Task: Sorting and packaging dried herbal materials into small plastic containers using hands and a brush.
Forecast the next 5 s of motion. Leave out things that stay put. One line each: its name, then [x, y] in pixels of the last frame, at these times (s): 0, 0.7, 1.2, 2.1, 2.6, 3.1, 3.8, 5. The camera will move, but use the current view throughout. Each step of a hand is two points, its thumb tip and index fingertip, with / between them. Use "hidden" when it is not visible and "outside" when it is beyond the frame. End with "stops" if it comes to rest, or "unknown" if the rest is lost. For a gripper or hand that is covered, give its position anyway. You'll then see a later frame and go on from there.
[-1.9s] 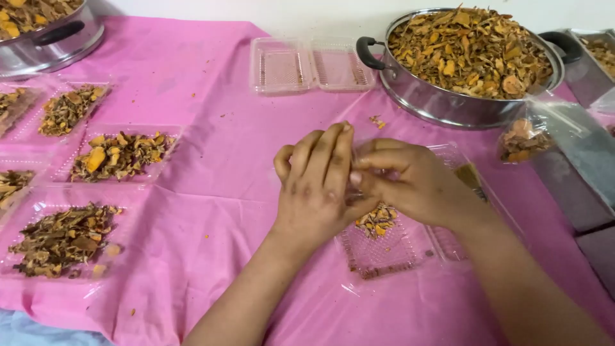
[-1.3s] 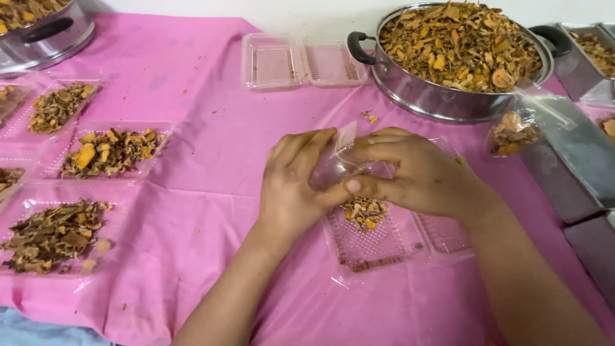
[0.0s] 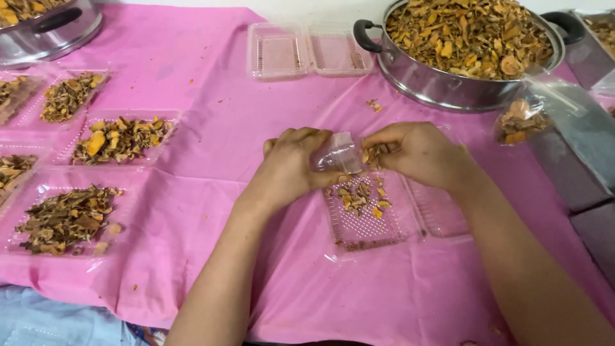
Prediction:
small clear zip pouch: [338, 157] [338, 151] [343, 150] [347, 141] [321, 132] [337, 149] [341, 154] [306, 162]
bunch of dried herb pieces: [373, 156] [365, 135] [367, 142] [368, 184] [368, 184] [368, 184] [368, 184] hidden
left hand: [344, 181]/[331, 134] [350, 172]/[328, 128] [352, 171]/[331, 125] [359, 161]/[329, 110] [319, 124]/[320, 105] [341, 139]/[341, 113] [359, 162]/[360, 129] [324, 135]/[323, 149]
right hand: [378, 166]/[358, 147] [376, 148]/[358, 117] [383, 147]/[356, 123] [434, 89]/[444, 34] [469, 95]/[502, 60] [385, 144]/[361, 107] [368, 167]/[357, 157] [326, 189]/[327, 176]

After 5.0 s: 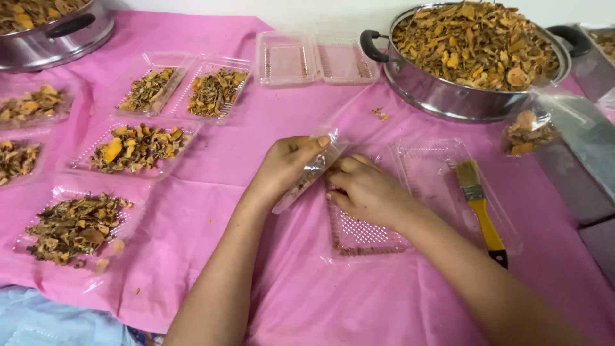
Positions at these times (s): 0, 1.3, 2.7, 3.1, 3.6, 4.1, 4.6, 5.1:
small clear zip pouch: [310, 171] [307, 169] [302, 164] [303, 166] [341, 157] [353, 159] [351, 154] [355, 158]
bunch of dried herb pieces: hidden hidden [350, 190] [353, 191] [385, 135] [381, 128] [382, 133] [358, 163]
left hand: [329, 144]/[328, 157] [322, 142]/[322, 156] [319, 137]/[319, 152] [313, 135]/[311, 148] [353, 181]/[335, 129] [364, 186]/[347, 130] [364, 176]/[341, 121] [371, 183]/[347, 123]
right hand: [330, 198]/[331, 185] [371, 240]/[334, 191] [373, 204]/[359, 201] [373, 199]/[361, 193] [387, 150]/[373, 127] [371, 141]/[372, 110] [377, 147]/[364, 118] [379, 142]/[360, 119]

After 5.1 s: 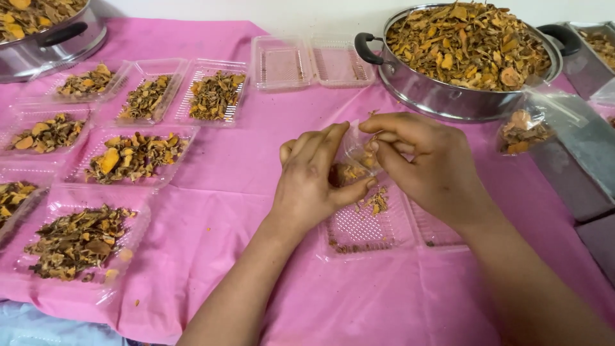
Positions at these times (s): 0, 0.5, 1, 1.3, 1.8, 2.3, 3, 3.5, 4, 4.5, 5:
small clear zip pouch: [354, 161] [313, 144] [330, 178] [327, 176] [325, 177] [353, 170] [335, 180] [336, 180] [361, 174] [335, 176] [331, 175]
bunch of dried herb pieces: [357, 167] [312, 163] [316, 195] [312, 197] [316, 194] [340, 176] [321, 200] [322, 200] [349, 182] [325, 199] [321, 197]
left hand: [370, 186]/[345, 127] [312, 133]/[312, 110] [354, 165]/[345, 152] [349, 162]/[337, 152] [351, 158]/[342, 148] [374, 189]/[358, 146] [365, 174]/[350, 155] [363, 176]/[348, 155] [372, 199]/[357, 143] [364, 172]/[342, 143] [357, 168]/[335, 145]
right hand: [378, 146]/[358, 124] [398, 159]/[386, 137] [383, 210]/[360, 180] [385, 204]/[373, 188] [391, 189]/[385, 184] [385, 166]/[363, 146] [389, 195]/[378, 188] [385, 189]/[384, 189] [383, 168]/[367, 162] [379, 214]/[360, 172] [389, 221]/[358, 203]

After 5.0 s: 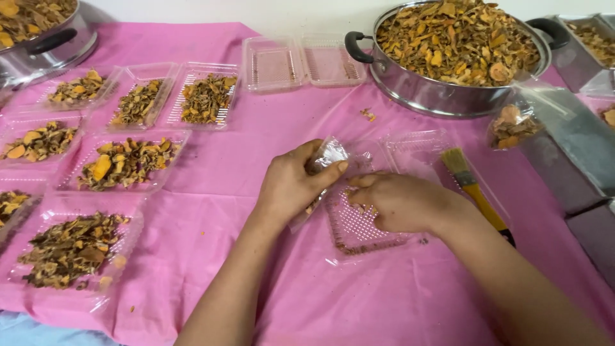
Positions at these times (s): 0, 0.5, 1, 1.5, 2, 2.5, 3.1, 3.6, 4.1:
small clear zip pouch: [323, 176] [322, 175] [339, 167] [350, 169] [325, 167] [326, 170] [322, 172] stops
bunch of dried herb pieces: [313, 198] [312, 199] [327, 175] [339, 179] [318, 192] stops
left hand: [349, 168]/[326, 145] [347, 168]/[326, 146] [354, 182]/[333, 137] [372, 198]/[345, 136] [346, 158]/[326, 134] [348, 159]/[330, 142] [344, 156]/[329, 144] [346, 158]/[329, 144] [343, 152]/[330, 143]
right hand: [383, 220]/[352, 203] [381, 205]/[375, 208] [391, 155]/[385, 151] [374, 156]/[363, 136] [363, 172]/[361, 173] [354, 186]/[347, 183] [387, 198]/[378, 186] [382, 189]/[382, 183] [367, 185]/[373, 186]

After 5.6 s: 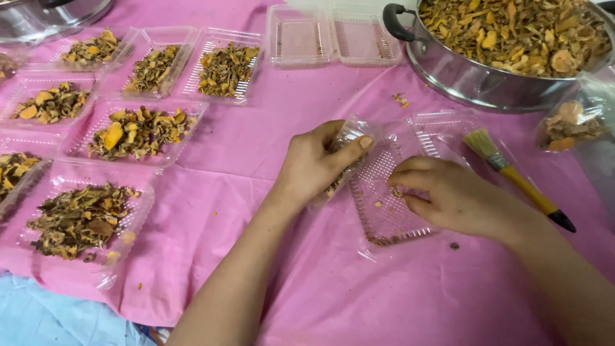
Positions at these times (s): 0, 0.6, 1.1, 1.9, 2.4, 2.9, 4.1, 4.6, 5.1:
small clear zip pouch: [345, 159] [343, 161] [366, 160] [393, 173] [394, 171] [347, 162] [349, 164] [348, 163] [370, 169]
bunch of dried herb pieces: [335, 182] [335, 181] [354, 163] [381, 183] [383, 181] [338, 185] [341, 187] [338, 187] [355, 194]
left hand: [374, 142]/[355, 130] [372, 147]/[354, 128] [380, 175]/[364, 124] [410, 202]/[397, 143] [413, 200]/[395, 141] [377, 149]/[357, 130] [378, 151]/[357, 134] [377, 150]/[357, 133] [399, 178]/[382, 139]
right hand: [405, 199]/[392, 187] [396, 207]/[391, 206] [399, 206]/[393, 208] [427, 167]/[417, 164] [423, 163]/[424, 155] [387, 197]/[384, 180] [402, 206]/[395, 195] [399, 205]/[407, 208] [450, 160]/[441, 156]

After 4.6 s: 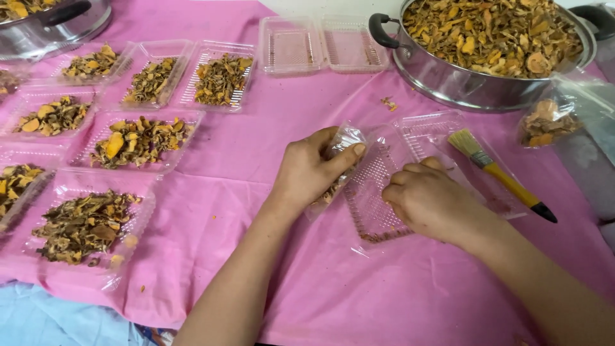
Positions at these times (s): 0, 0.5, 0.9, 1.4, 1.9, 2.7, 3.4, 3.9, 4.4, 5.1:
small clear zip pouch: [339, 164] [359, 169] [380, 172] [355, 164] [362, 182] [365, 189] hidden hidden hidden hidden
small clear zip pouch: hidden hidden hidden hidden hidden hidden hidden hidden [492, 139] [555, 145]
bunch of dried herb pieces: [331, 187] [346, 193] [372, 181] [343, 190] [356, 194] [367, 201] hidden hidden hidden hidden
left hand: [365, 151]/[347, 136] [386, 176]/[370, 141] [400, 196]/[381, 154] [373, 173]/[354, 131] [378, 161]/[386, 169] [357, 128]/[411, 126] [363, 132]/[398, 135] [337, 123]/[376, 130] [430, 127]/[431, 107] [607, 73]/[604, 89]
right hand: [390, 204]/[398, 206] [434, 158]/[426, 155] [418, 156]/[410, 147] [401, 184]/[414, 185] [424, 141]/[423, 140] [396, 153]/[395, 147] [475, 167]/[500, 187] unknown

